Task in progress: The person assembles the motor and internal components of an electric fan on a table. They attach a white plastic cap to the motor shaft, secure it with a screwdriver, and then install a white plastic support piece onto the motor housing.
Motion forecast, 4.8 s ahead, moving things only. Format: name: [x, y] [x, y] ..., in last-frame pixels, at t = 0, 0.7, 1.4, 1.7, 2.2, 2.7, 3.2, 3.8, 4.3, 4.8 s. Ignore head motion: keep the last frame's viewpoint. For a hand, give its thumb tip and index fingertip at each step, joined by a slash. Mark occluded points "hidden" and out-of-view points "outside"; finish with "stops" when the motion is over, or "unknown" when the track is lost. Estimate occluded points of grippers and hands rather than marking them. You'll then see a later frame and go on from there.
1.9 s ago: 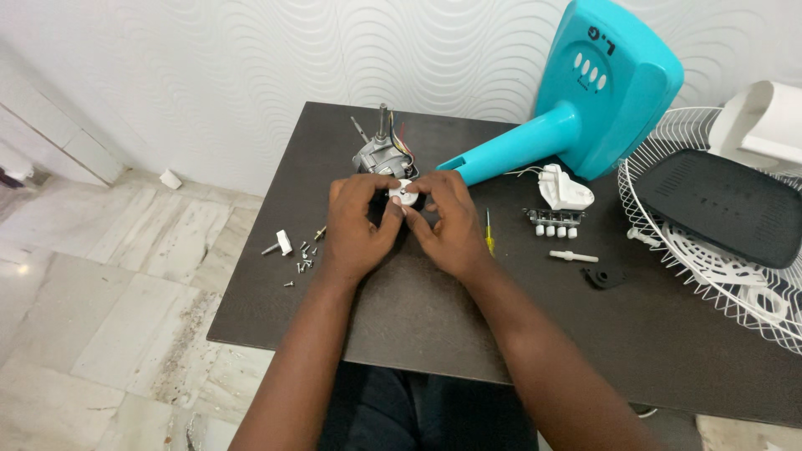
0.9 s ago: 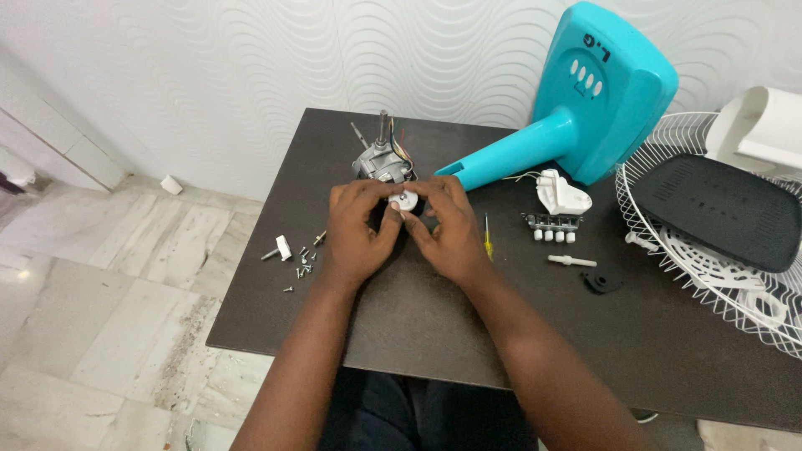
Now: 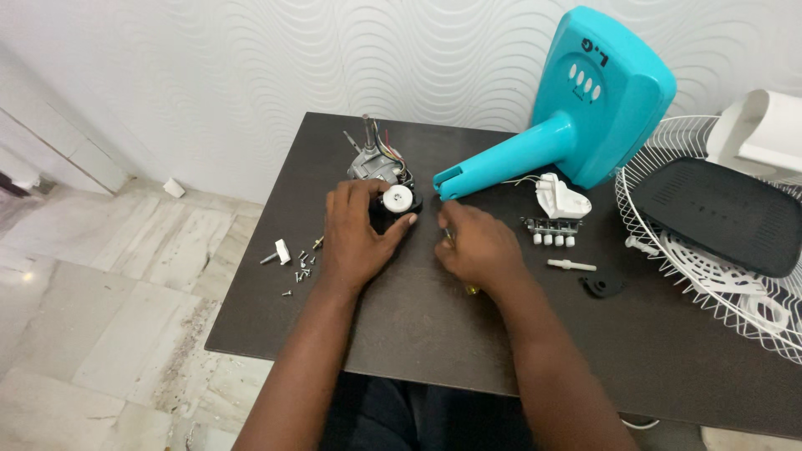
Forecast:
silver fan motor with black gearbox: [381, 177] [383, 176] [380, 185] [379, 182] [385, 183] [391, 186] [393, 187] stops
round white plastic cap: [397, 198] [403, 196] [405, 203] [407, 200] [408, 204] [412, 209] [416, 213] stops
yellow screwdriver: [465, 273] [434, 205] [458, 182] [456, 190] [457, 190] [451, 186] [457, 186] [458, 192] [449, 188] [469, 190]
left hand: [411, 218]/[385, 186] [415, 231]/[378, 191] [414, 228]/[358, 160] [407, 223]/[352, 153] [407, 227]/[364, 152] [410, 230]/[372, 153] [410, 234]/[377, 157] stops
right hand: [443, 246]/[448, 223] [436, 210]/[436, 188] [430, 195]/[442, 180] [431, 198]/[440, 181] [434, 196]/[451, 174] [428, 198]/[432, 184] [424, 190]/[436, 193] [428, 193]/[436, 208] [433, 199]/[426, 198] [440, 185]/[443, 188]

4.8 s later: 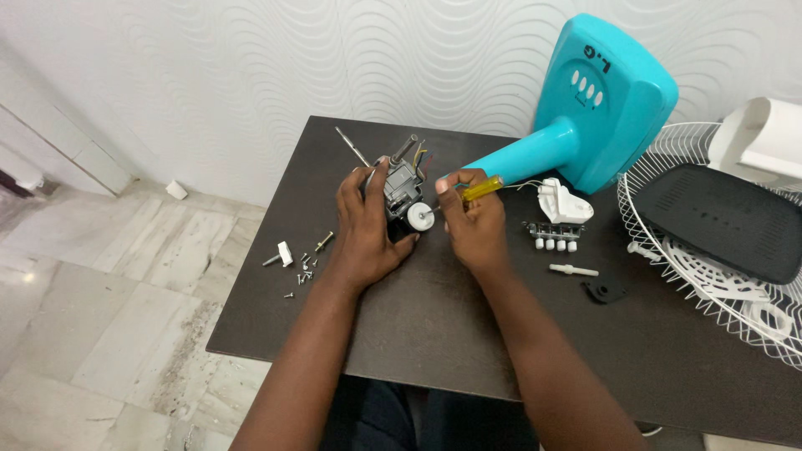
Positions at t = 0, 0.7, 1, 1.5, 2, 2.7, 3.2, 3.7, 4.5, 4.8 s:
yellow screwdriver: [470, 193] [467, 194] [457, 186] [463, 195] [457, 190] [459, 202] [451, 201] [457, 201] [461, 194] [461, 194]
right hand: [441, 188]/[444, 191] [440, 189]/[445, 195] [445, 193]/[441, 190] [438, 193]/[440, 191] [436, 198]/[438, 201] [432, 189]/[445, 217] [421, 197]/[425, 198] [429, 200]/[427, 212] [434, 189]/[432, 196] [442, 192]/[433, 207]

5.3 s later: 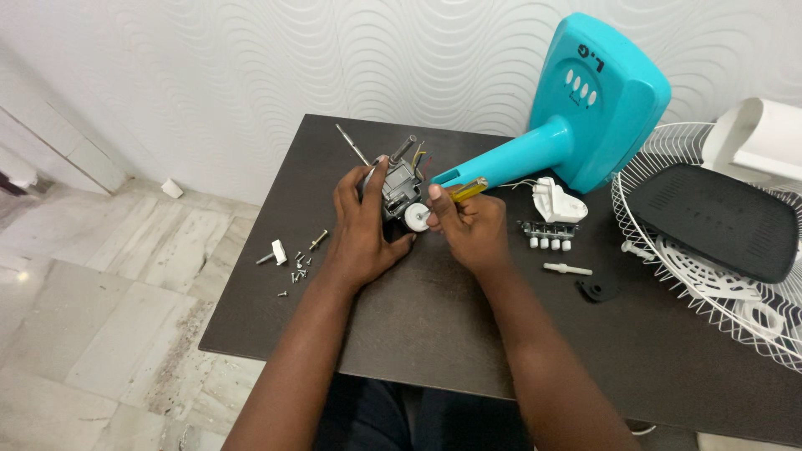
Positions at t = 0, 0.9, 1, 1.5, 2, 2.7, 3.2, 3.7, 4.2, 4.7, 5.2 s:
silver fan motor with black gearbox: [397, 190] [388, 185] [387, 184] [380, 184] [379, 185] [375, 184] [370, 186] [367, 190] [365, 187] stops
round white plastic cap: [417, 217] [417, 200] [416, 199] [412, 190] [412, 191] [413, 189] [409, 187] stops
yellow screwdriver: [460, 194] [472, 191] [476, 193] [446, 206] [482, 199] [451, 201] [438, 206] [436, 216] [430, 214] [429, 224] [426, 237]
left hand: [411, 240]/[382, 159] [400, 216]/[366, 157] [397, 216]/[366, 158] [396, 209]/[363, 159] [394, 208]/[361, 159] [395, 207]/[350, 159] [394, 206]/[346, 162] [390, 194]/[353, 165] [384, 189]/[350, 164] [391, 193]/[335, 161] [377, 188]/[345, 166]
right hand: [432, 188]/[431, 205] [449, 175]/[437, 190] [453, 175]/[443, 175] [415, 205]/[425, 181] [457, 186]/[460, 183] [421, 208]/[436, 185] [402, 230]/[428, 187] [411, 211]/[432, 200] [417, 214]/[426, 199] [433, 225]/[425, 210] [432, 244]/[434, 228]

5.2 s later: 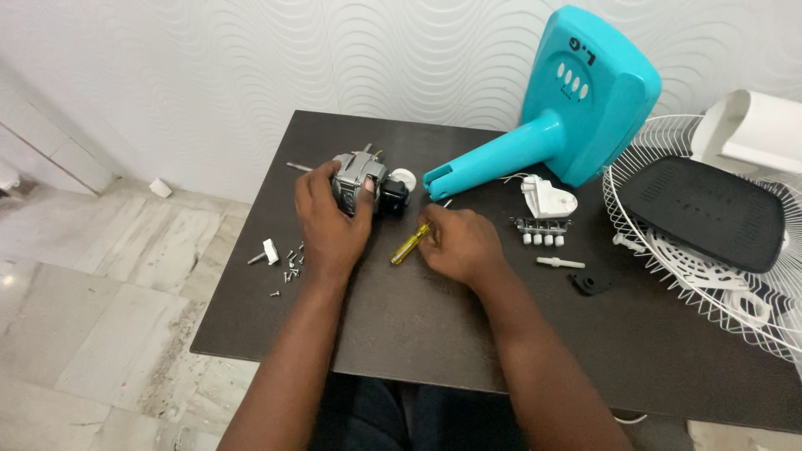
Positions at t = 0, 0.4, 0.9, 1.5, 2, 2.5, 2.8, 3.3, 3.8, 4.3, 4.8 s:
white plastic pin: [560, 262] [560, 262] [560, 262] [503, 258] [456, 255] [422, 231] [409, 198] [411, 205] [407, 209] [404, 207] [394, 218]
left hand: [367, 187]/[335, 165] [366, 187]/[331, 167] [370, 187]/[329, 181] [372, 187]/[331, 181] [374, 190]/[328, 183] [374, 190]/[332, 182] [374, 190]/[334, 184] [380, 189]/[336, 193] [380, 190]/[338, 195] [379, 191]/[336, 195] [362, 188]/[328, 189]
right hand: [424, 241]/[426, 226] [432, 239]/[433, 225] [466, 250]/[469, 239] [510, 246]/[520, 244] [455, 265]/[450, 247] [424, 230]/[422, 216] [418, 206]/[424, 196] [414, 216]/[421, 210] [407, 227]/[413, 221] [395, 226]/[403, 217] [402, 225]/[427, 178]

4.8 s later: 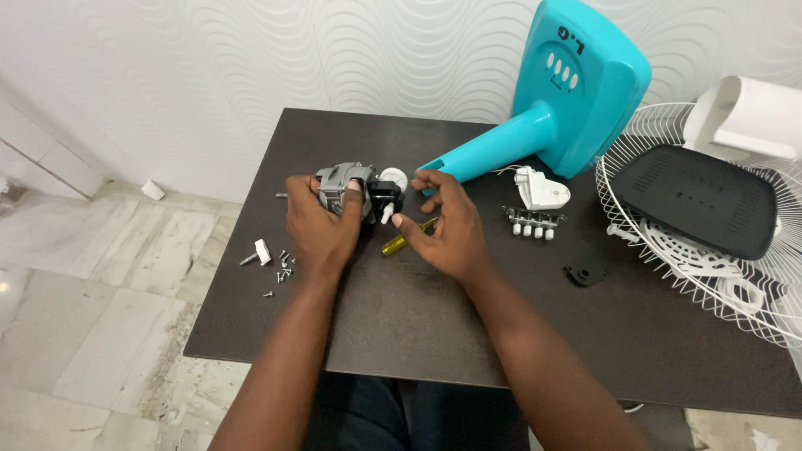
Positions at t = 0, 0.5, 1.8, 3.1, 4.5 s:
left hand: [354, 184]/[320, 186] [346, 186]/[323, 185] [381, 196]/[332, 183] [381, 196]/[335, 189] [370, 184]/[327, 175]
right hand: [395, 220]/[419, 172] [389, 227]/[419, 188] [395, 221]/[414, 228] [394, 223]/[413, 230] [418, 223]/[425, 225]

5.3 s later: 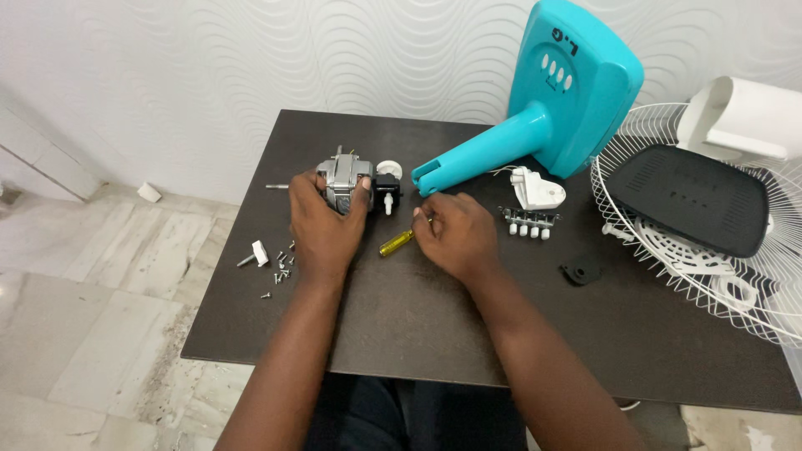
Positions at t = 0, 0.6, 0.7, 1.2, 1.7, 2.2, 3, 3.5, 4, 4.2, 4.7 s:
black plastic gearbox cover: [580, 271] [580, 271] [580, 271] [534, 271] [487, 271] [439, 271] [389, 206] [387, 212] [383, 212] [383, 210] [380, 200]
right hand: [419, 213]/[428, 219] [463, 230]/[476, 235] [474, 239]/[487, 240] [532, 255]/[553, 253] [496, 264]/[505, 256] [431, 275]/[431, 258] [390, 227]/[398, 214] [388, 234]/[387, 219] [389, 232]/[387, 225] [385, 231]/[386, 219] [390, 224]/[394, 207]

